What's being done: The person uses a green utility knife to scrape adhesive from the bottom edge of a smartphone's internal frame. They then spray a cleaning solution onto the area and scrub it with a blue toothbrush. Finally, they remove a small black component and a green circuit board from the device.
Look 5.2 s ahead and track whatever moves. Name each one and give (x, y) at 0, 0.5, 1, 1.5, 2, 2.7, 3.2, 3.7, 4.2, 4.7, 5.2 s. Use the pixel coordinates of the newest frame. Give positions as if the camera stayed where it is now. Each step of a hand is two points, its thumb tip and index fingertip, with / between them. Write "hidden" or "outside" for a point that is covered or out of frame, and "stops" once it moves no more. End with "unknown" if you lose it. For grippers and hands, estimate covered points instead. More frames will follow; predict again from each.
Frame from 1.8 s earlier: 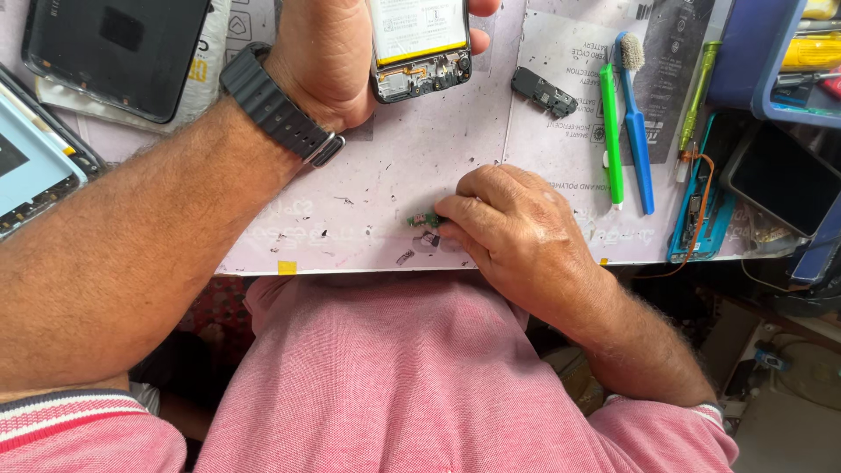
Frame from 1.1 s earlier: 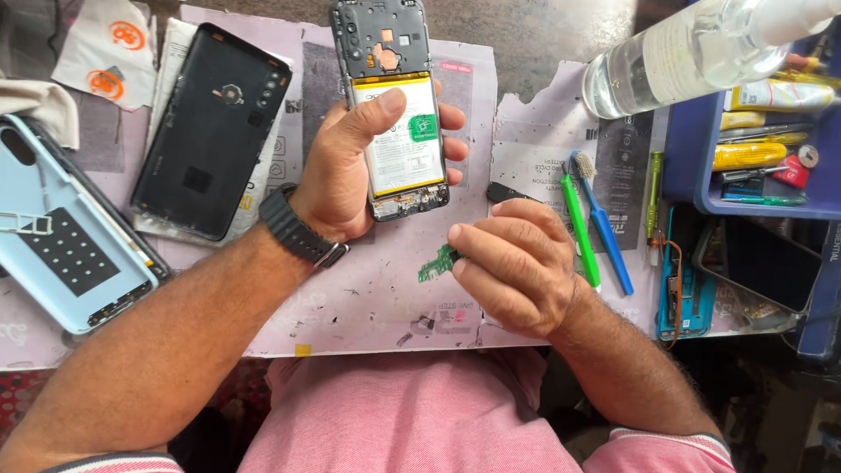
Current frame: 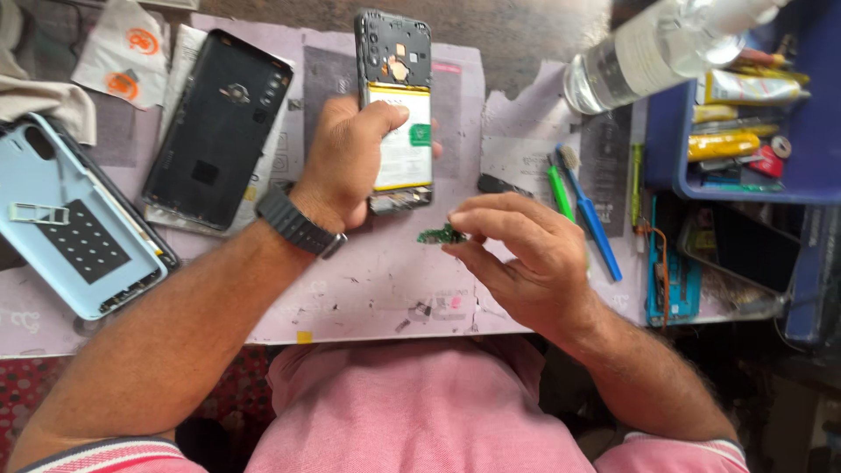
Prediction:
opened smartphone with exposed battery: (397, 113) (402, 129) (406, 130) (418, 129) (412, 157) stops
small green circuit board: (442, 235) (441, 236) (452, 202) (466, 200) (459, 248) (429, 283) (424, 270) (421, 266) (415, 266) (414, 269) (414, 274)
left hand: (402, 107)/(427, 105) (399, 120)/(378, 90) (407, 132)/(369, 91) (421, 146)/(413, 87) (453, 246)/(454, 226) (412, 290)/(418, 281) (403, 279)/(405, 265) (401, 273)/(402, 262) (400, 271)/(401, 257) (398, 272)/(399, 258) (403, 277)/(406, 258)
right hand: (447, 246)/(461, 219) (441, 247)/(462, 221) (473, 213)/(464, 197) (489, 213)/(475, 199) (474, 262)/(461, 248) (444, 298)/(440, 275) (435, 286)/(434, 244) (432, 283)/(435, 253) (427, 285)/(429, 259) (425, 288)/(429, 266) (438, 279)/(427, 283)

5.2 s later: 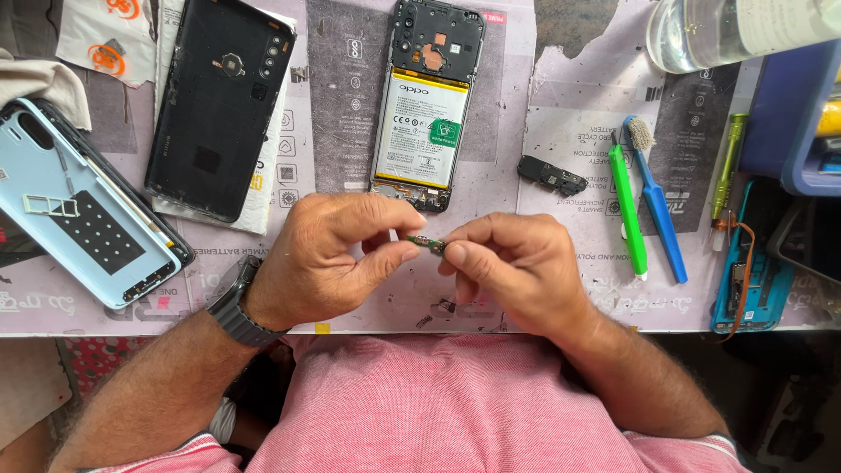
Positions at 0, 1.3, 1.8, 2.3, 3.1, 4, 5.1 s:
small green circuit board: (428, 244) (435, 242) (433, 244) (437, 242) (443, 188) (426, 188) (432, 188)
left hand: (414, 251)/(417, 229) (415, 252)/(420, 229) (417, 252)/(420, 230) (420, 250)/(426, 240) (437, 198)/(439, 170) (424, 190)/(420, 170) (426, 193)/(427, 169)
right hand: (458, 249)/(447, 250) (466, 240)/(444, 237) (464, 241)/(443, 243) (460, 235)/(445, 233) (458, 242)/(459, 209) (447, 218)/(435, 213) (449, 223)/(446, 208)

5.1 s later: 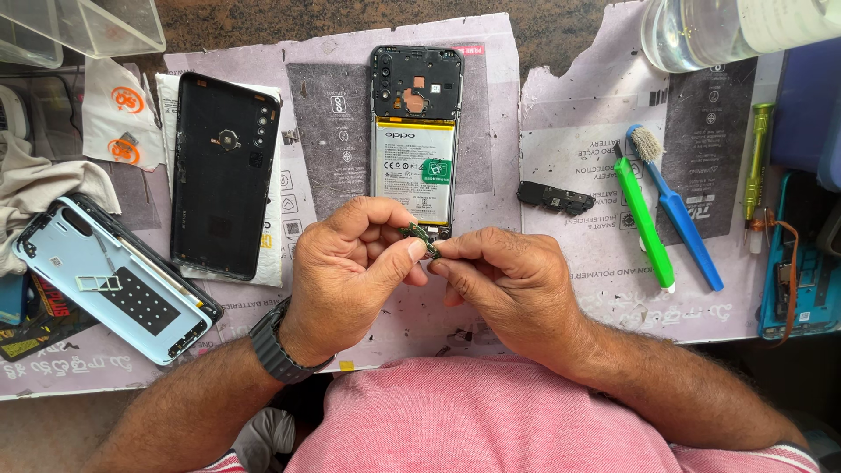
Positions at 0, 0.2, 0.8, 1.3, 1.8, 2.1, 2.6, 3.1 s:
left hand: (415, 248)/(414, 224) (417, 256)/(420, 211) (423, 267)/(424, 227) stops
right hand: (445, 272)/(441, 257) (447, 268)/(439, 262) (457, 260)/(444, 263) stops

